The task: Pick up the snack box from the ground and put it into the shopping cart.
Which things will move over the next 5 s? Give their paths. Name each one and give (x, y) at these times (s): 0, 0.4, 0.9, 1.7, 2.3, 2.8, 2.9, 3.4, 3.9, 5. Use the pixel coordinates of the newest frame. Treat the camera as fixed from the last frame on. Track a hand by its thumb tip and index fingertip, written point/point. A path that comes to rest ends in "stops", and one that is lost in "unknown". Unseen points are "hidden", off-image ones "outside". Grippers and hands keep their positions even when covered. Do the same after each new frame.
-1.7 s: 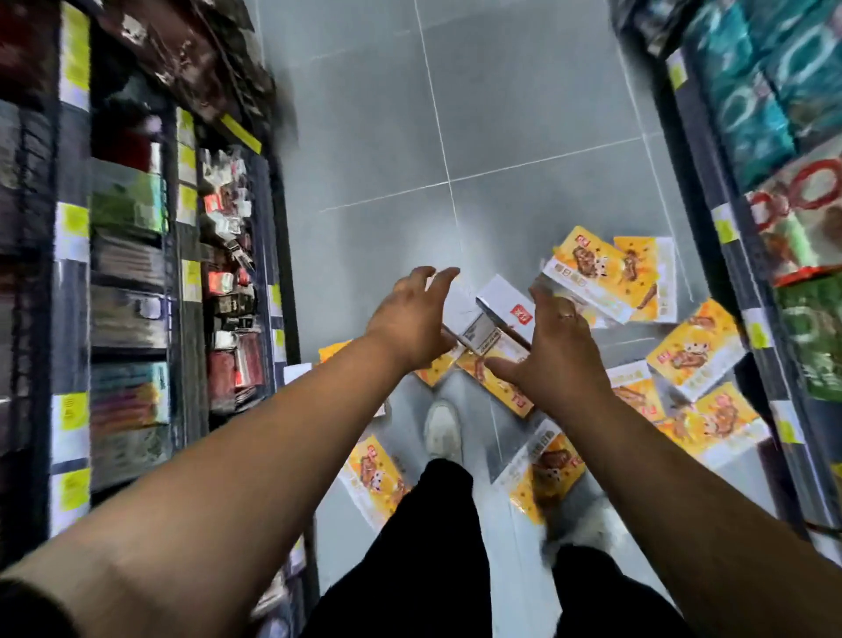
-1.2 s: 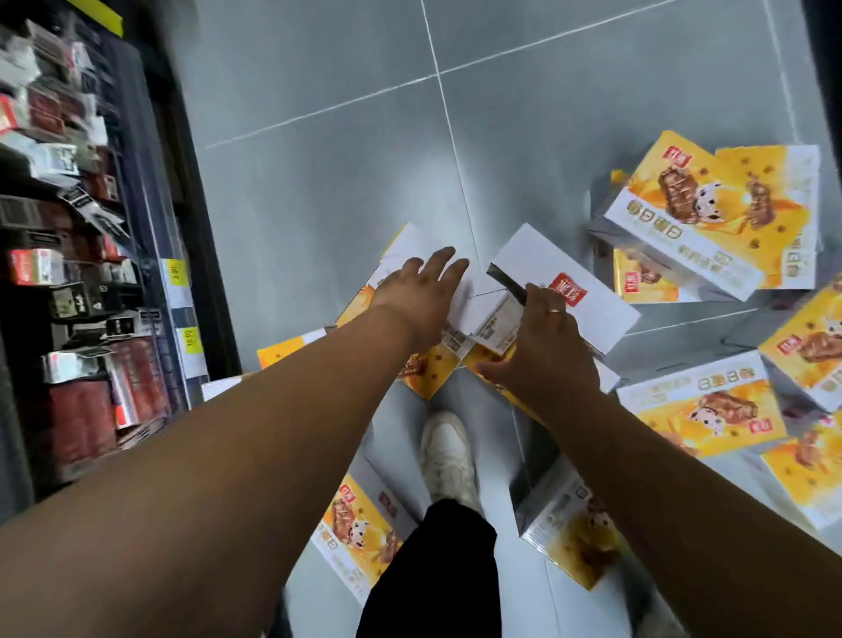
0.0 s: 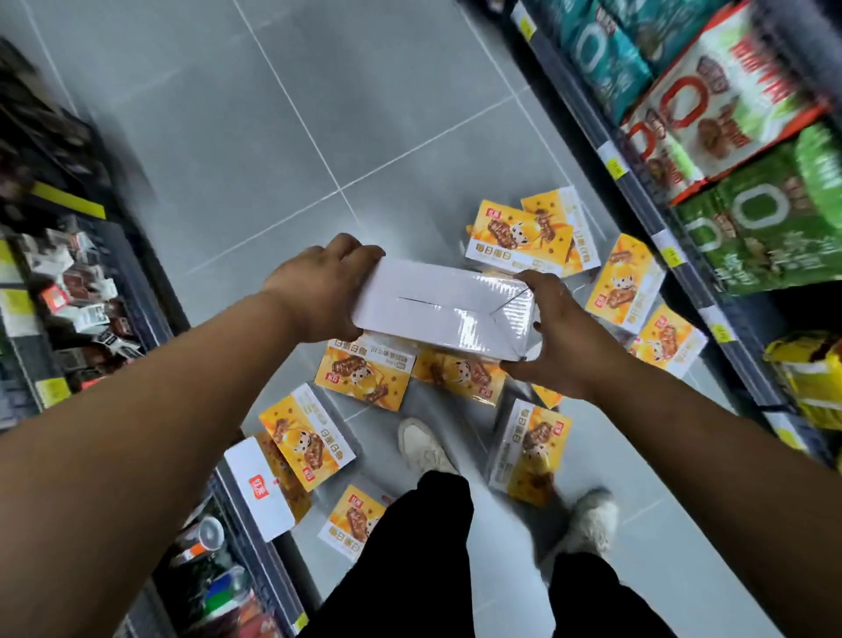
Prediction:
yellow and white snack box: (445, 312) (574, 325) outside hidden hidden hidden hidden hidden hidden hidden
left hand: (363, 329)/(377, 251) (482, 407)/(507, 245) unknown
right hand: (500, 370)/(515, 273) (745, 468)/(787, 299) unknown

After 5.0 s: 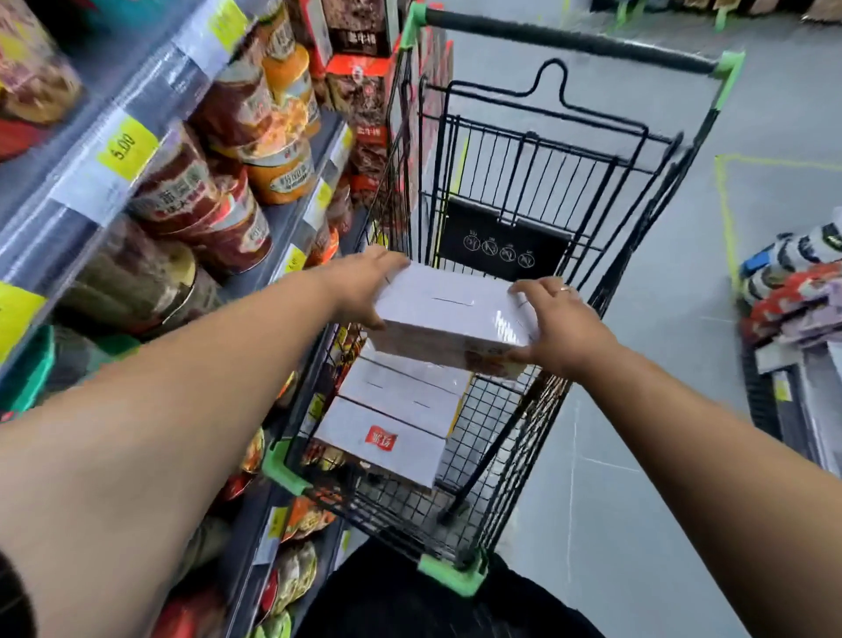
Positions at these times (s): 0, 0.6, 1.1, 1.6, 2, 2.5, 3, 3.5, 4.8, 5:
yellow and white snack box: (454, 317) (453, 269) (459, 259) (457, 255) (451, 254) (451, 254) hidden hidden hidden hidden
left hand: (381, 328)/(405, 254) (402, 256)/(423, 208) (412, 240)/(425, 204) (412, 267)/(414, 212) (375, 348)/(332, 268) outside unknown
right hand: (505, 352)/(514, 286) (483, 284)/(497, 238) (486, 275)/(496, 235) (486, 290)/(498, 237) (423, 346)/(425, 260) outside/(127, 576) outside unknown

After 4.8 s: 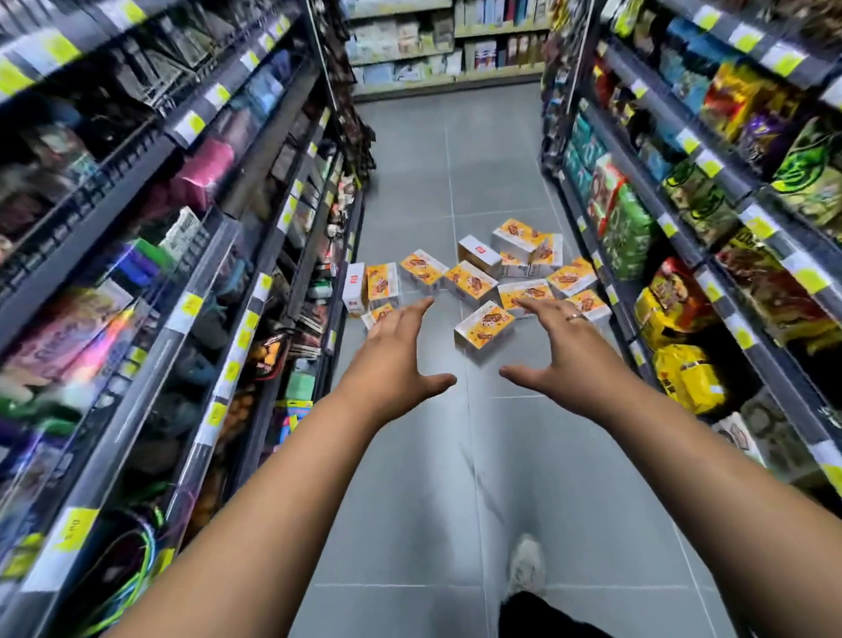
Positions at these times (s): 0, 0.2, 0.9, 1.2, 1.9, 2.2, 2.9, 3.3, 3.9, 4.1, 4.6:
yellow and white snack box: (483, 328) (483, 328) (483, 328) (483, 328) (483, 327) (484, 336) (483, 242) (507, 156) (605, 93) (668, 89) outside
left hand: (455, 374)/(429, 292) (457, 302)/(426, 239) (457, 231)/(441, 204) (472, 240)/(453, 225) (471, 323)/(452, 316) (475, 330)/(461, 329) (469, 234)/(454, 229) (487, 149)/(472, 140) (570, 78)/(570, 46) (623, 67)/(633, 21) (820, 181)/outside
right hand: (500, 368)/(519, 296) (504, 293)/(516, 237) (482, 224)/(495, 199) (494, 236)/(507, 217) (493, 319)/(496, 301) (491, 327)/(492, 306) (494, 230)/(499, 203) (519, 143)/(531, 104) (622, 84)/(659, 26) (679, 85)/(733, 15) outside

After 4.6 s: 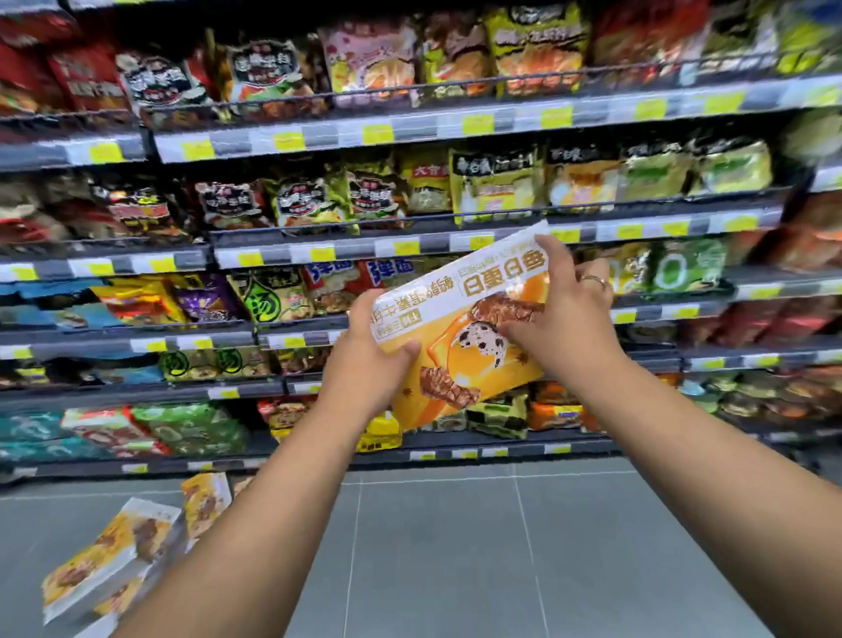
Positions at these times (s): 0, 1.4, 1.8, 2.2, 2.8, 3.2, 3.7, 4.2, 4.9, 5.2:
yellow and white snack box: (467, 325) outside outside outside outside outside outside outside outside outside
left hand: (414, 334)/(381, 284) outside outside outside outside outside outside outside outside outside
right hand: (501, 317)/(538, 233) outside outside outside outside outside outside outside outside outside

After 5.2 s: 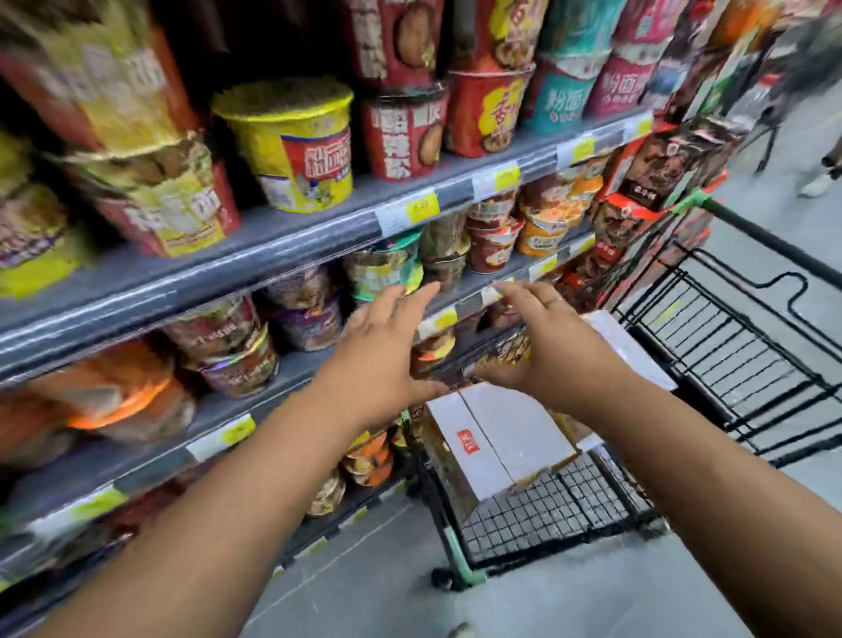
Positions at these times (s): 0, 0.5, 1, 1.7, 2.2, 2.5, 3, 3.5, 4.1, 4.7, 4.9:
left hand: (450, 385)/(436, 277) outside unknown
right hand: (472, 370)/(492, 275) outside unknown

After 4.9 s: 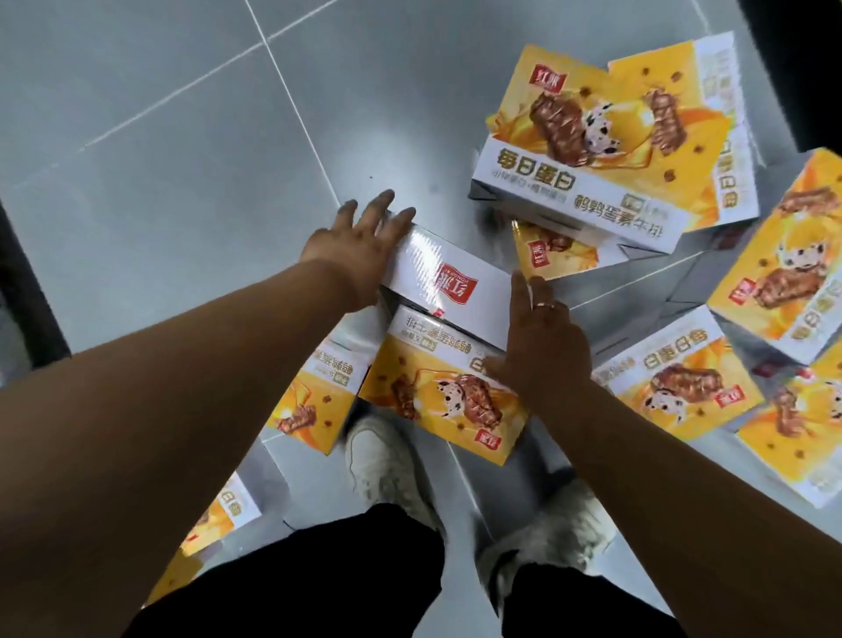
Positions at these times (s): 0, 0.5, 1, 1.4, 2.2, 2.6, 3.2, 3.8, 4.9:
left hand: (373, 294)/(406, 206) (353, 276)/(396, 184) unknown
right hand: (479, 357)/(521, 266) (526, 373)/(571, 246) unknown

